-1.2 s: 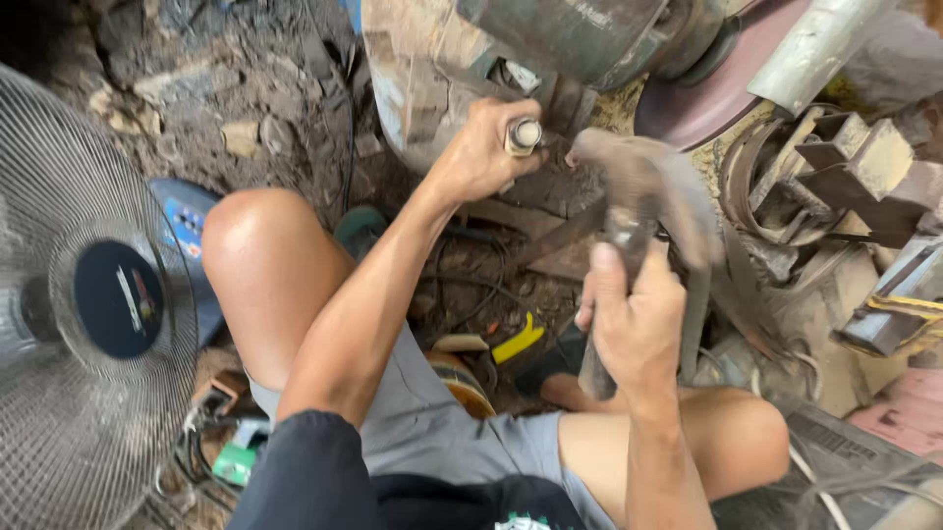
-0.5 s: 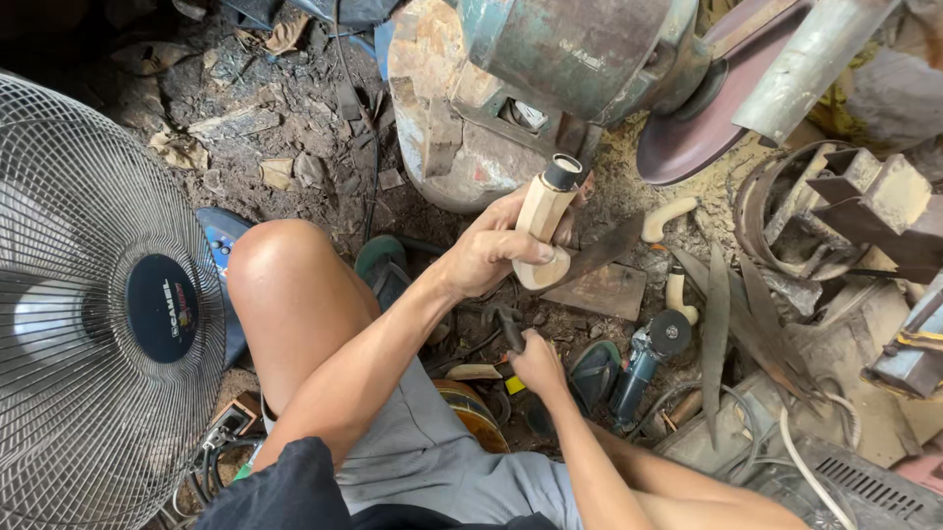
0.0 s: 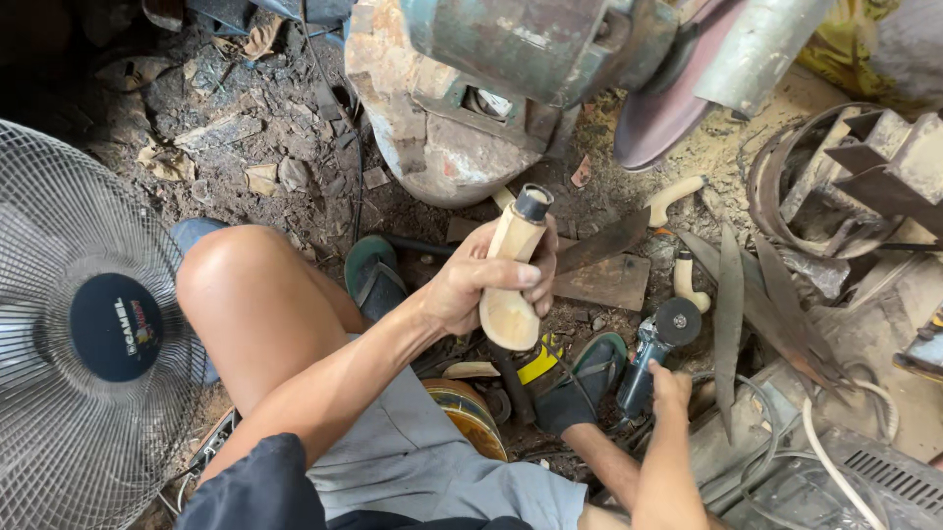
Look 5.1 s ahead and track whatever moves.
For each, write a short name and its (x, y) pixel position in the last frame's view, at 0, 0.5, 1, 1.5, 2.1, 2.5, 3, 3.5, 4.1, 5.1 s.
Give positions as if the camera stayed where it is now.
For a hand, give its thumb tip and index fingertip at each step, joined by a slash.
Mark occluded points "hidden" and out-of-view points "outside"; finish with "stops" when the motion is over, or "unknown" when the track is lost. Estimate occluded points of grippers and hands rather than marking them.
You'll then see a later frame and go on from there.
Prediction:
wooden knife handle with metal ferrule: (514, 265) (555, 317) (554, 334) (498, 399) (488, 375) (423, 238) (455, 186) (455, 188) (451, 186) (453, 170)
blue and black angle grinder: (650, 358) (662, 344) (656, 340) (562, 345) (512, 310) (529, 311) (527, 294) (520, 284) (514, 278) (526, 279)
left hand: (531, 279)/(552, 245) (574, 315)/(588, 306) (586, 362)/(580, 330) (523, 436)/(518, 342) (521, 398)/(497, 304) (447, 218)/(429, 200) (472, 186)/(475, 167) (475, 184)/(484, 160) (476, 188)/(479, 179) (467, 184)/(468, 161)
right hand: (642, 338)/(650, 358) (629, 333)/(636, 346) (626, 329)/(611, 324) (555, 349)/(551, 312) (569, 273)/(514, 278) (588, 282)/(539, 285) (574, 273)/(545, 275) (564, 266)/(543, 269) (564, 262)/(538, 270) (586, 265)/(553, 270)

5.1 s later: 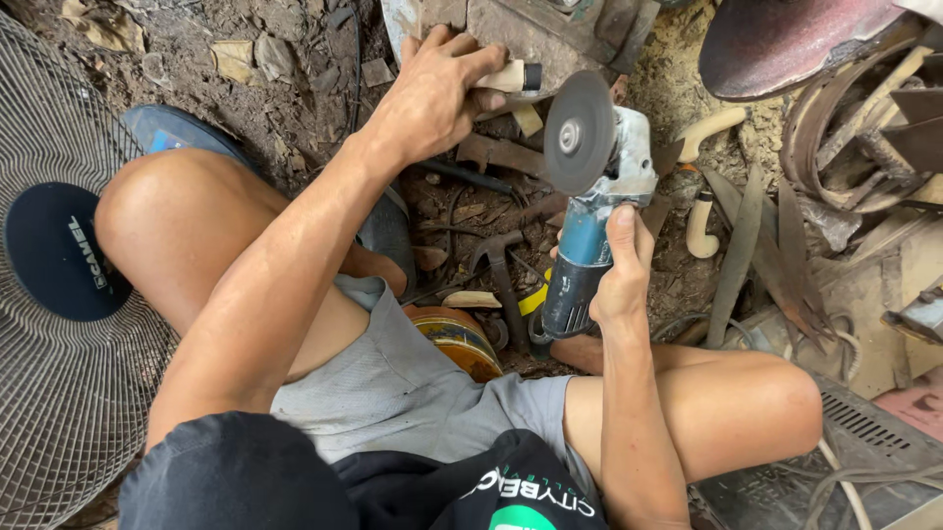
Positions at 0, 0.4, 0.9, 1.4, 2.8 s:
left hand: (494, 95)/(498, 66) (490, 99)/(506, 67) (499, 95)/(517, 60) (506, 90)/(524, 68) (498, 110)/(514, 72)
right hand: (630, 209)/(584, 209) (604, 200)/(573, 197) (604, 200)/(570, 200) (611, 196)/(569, 205) (604, 210)/(570, 211)

